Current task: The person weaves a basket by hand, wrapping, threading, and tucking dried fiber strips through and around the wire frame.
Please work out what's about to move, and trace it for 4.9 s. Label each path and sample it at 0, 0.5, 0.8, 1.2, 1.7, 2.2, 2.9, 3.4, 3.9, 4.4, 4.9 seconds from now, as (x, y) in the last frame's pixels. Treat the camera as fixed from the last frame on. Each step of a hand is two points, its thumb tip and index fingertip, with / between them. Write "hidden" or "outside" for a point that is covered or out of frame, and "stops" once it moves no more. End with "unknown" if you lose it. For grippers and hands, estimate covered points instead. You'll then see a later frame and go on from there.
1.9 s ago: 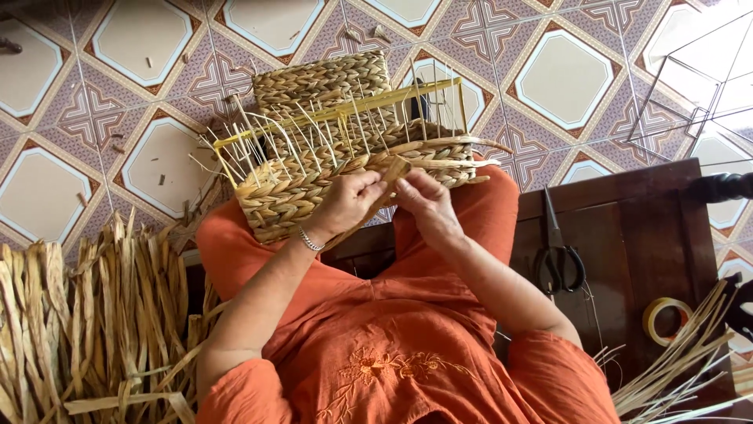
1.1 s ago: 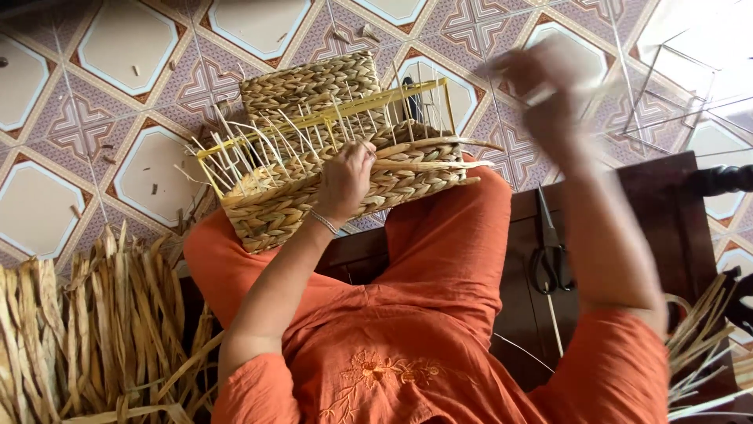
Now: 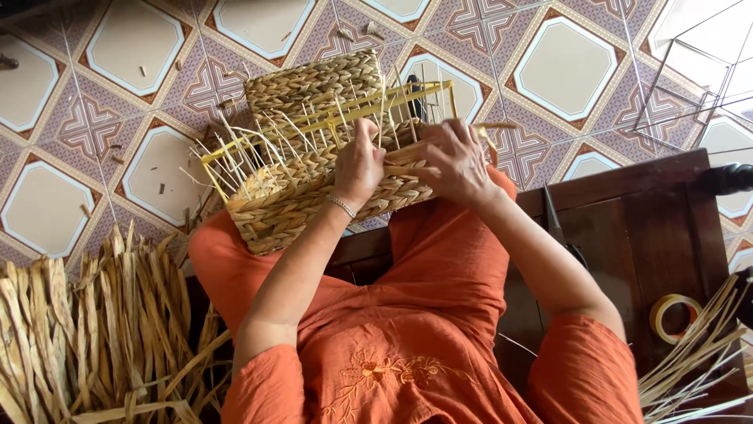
left hand: (381, 145)/(375, 132) (389, 150)/(398, 146) (405, 166)/(392, 162) (397, 150)/(397, 144) (397, 136)/(393, 131) (404, 139)/(410, 135) (415, 169)/(416, 150) (424, 151)/(428, 128) (404, 153)/(404, 146) (414, 137)/(399, 107) (417, 142)/(419, 146)
right hand: (412, 164)/(420, 154) (429, 145)/(440, 146) (417, 122)/(428, 130) (416, 134)/(427, 137) (419, 155)/(439, 157) (435, 174)/(448, 161) (427, 130)/(432, 137) (432, 141)/(441, 141) (420, 147)/(441, 145) (471, 152)/(493, 152) (446, 175)/(458, 171)

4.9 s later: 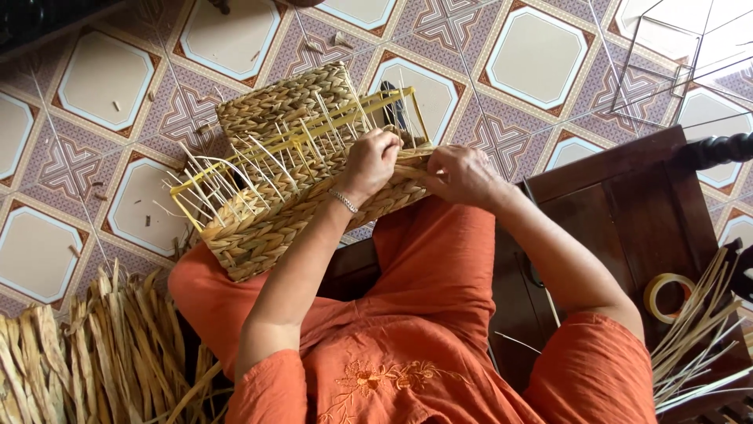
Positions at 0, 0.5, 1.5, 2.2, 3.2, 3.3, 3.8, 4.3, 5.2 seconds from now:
left hand: (394, 144)/(397, 148) (412, 170)/(399, 165) (401, 142)/(391, 126) (397, 157)/(409, 132) (408, 150)/(411, 153) (405, 150)/(405, 142) (400, 132)/(408, 120) (426, 141)/(424, 135) (420, 144)/(419, 153)
right hand: (425, 175)/(436, 169) (411, 132)/(426, 135) (434, 137)/(454, 126) (445, 134)/(458, 130) (414, 146)/(436, 139) (416, 142)/(437, 140) (431, 161)/(438, 145) (426, 116)/(429, 111) (422, 128)/(415, 119)

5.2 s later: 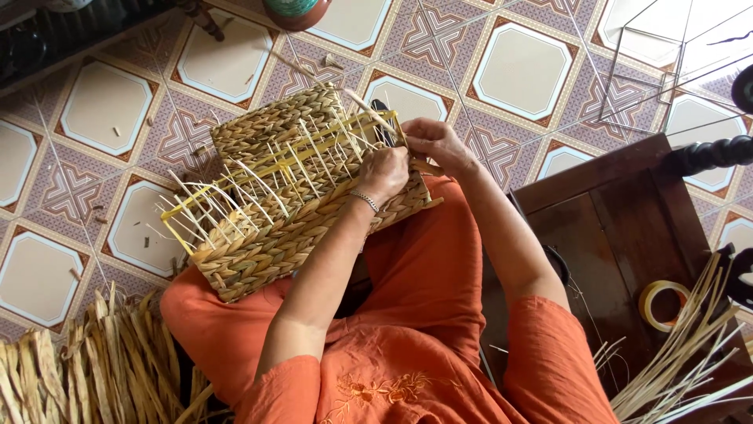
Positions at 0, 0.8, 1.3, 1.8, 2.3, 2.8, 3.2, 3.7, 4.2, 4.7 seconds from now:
partly woven wire-frame basket: (294, 203) (290, 204) (275, 205) (272, 206) (258, 222) (270, 226) (280, 220) (260, 230) (259, 232) (252, 233)
left hand: (405, 156)/(404, 165) (402, 146)/(397, 162) (356, 147)/(349, 167) (198, 251)/(189, 273) (199, 279)/(200, 287) (212, 272)/(214, 291) (225, 268)/(224, 288) (226, 274)/(208, 268) (238, 269)/(231, 266) (244, 298)/(243, 274)
right hand: (405, 141)/(398, 132) (470, 116)/(458, 128) (427, 131)/(425, 132) (363, 184)/(371, 187) (377, 221)/(383, 220) (289, 314)/(285, 311) (292, 263)/(304, 250) (363, 214)/(392, 190) (270, 306)/(225, 288) (234, 279)/(224, 290)

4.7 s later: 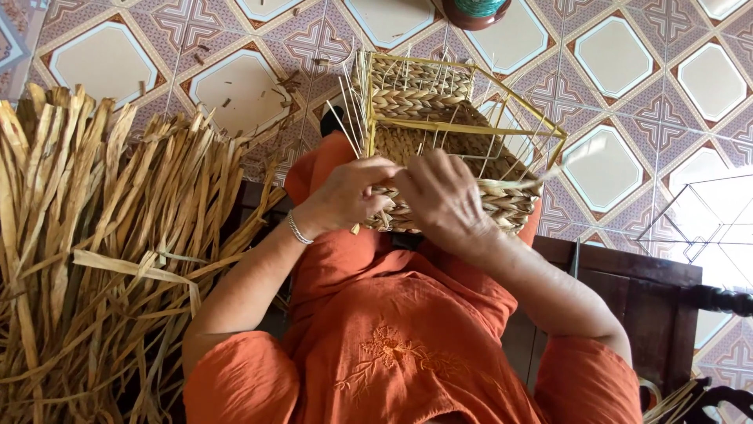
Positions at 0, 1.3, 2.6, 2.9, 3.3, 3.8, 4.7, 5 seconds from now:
dried fiber strip: hidden (261, 209) (261, 209) (261, 209) (263, 209) (289, 206) (626, 270) (536, 203)
left hand: (384, 193)/(400, 174) (395, 165)/(395, 127) (390, 189)/(390, 184) (397, 157)/(395, 145) (285, 227)/(275, 212) (296, 195)/(290, 192) (407, 179)/(406, 170) (404, 187)/(397, 183)
right hand: (421, 170)/(403, 173) (417, 195)/(424, 190) (417, 176)/(447, 181) (436, 182)/(459, 193) (468, 185)/(485, 178) (449, 202)/(454, 202) (740, 192)/(711, 178) (439, 184)/(444, 187)

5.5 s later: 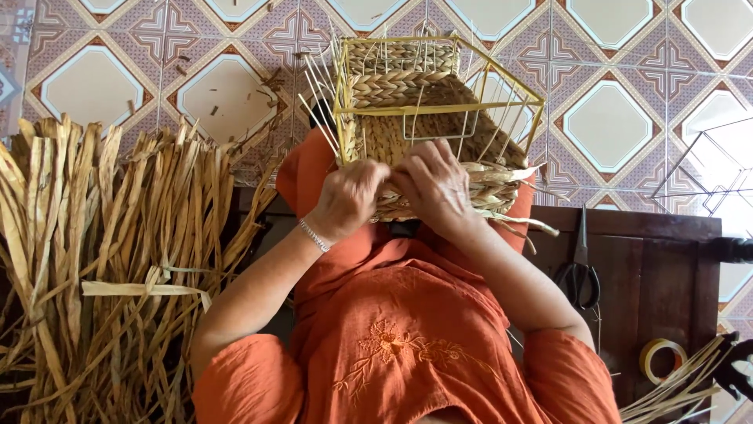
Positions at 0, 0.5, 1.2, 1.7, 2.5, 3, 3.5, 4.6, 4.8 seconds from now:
dried fiber strip: (494, 177) (499, 192) (468, 164) (485, 193) (525, 153) (491, 124) (490, 136) (456, 166) (447, 175)
left hand: (383, 172)/(381, 176) (386, 160)/(399, 140) (410, 172)/(413, 154) (403, 165)/(403, 166) (415, 174)/(422, 164) (415, 183)/(413, 162) (411, 191)/(408, 182) (399, 149)/(398, 148) (380, 141)/(386, 152)
right hand: (396, 173)/(407, 169) (438, 197)/(427, 186) (456, 158)/(458, 157) (432, 176)/(449, 177) (471, 145)/(480, 147) (436, 160)/(440, 165) (439, 162)/(437, 154) (458, 167)/(463, 166) (478, 170)/(490, 168)

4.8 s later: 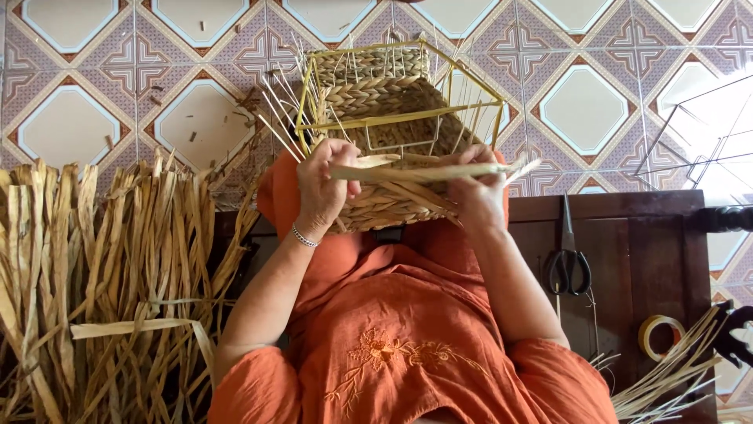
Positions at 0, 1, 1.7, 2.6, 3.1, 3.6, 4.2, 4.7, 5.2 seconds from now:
dried fiber strip: (412, 173) (362, 151) (435, 164) (518, 184) (498, 186) (528, 176) (525, 188) (545, 164) (521, 174)
left hand: (347, 148)/(355, 158) (339, 147)/(347, 147) (331, 136)/(328, 128) (388, 169)/(379, 168) (391, 158)/(376, 171) (400, 161)/(381, 182) (412, 162)/(408, 170) (410, 196)/(419, 165) (393, 173)/(401, 166)
right hand: (449, 163)/(461, 160) (538, 159)/(528, 165) (532, 189)/(528, 185) (638, 193)/(631, 192) (444, 212)/(452, 196) (441, 151)/(447, 150) (439, 166)/(459, 166) (448, 159)/(443, 164) (427, 166)/(445, 160)

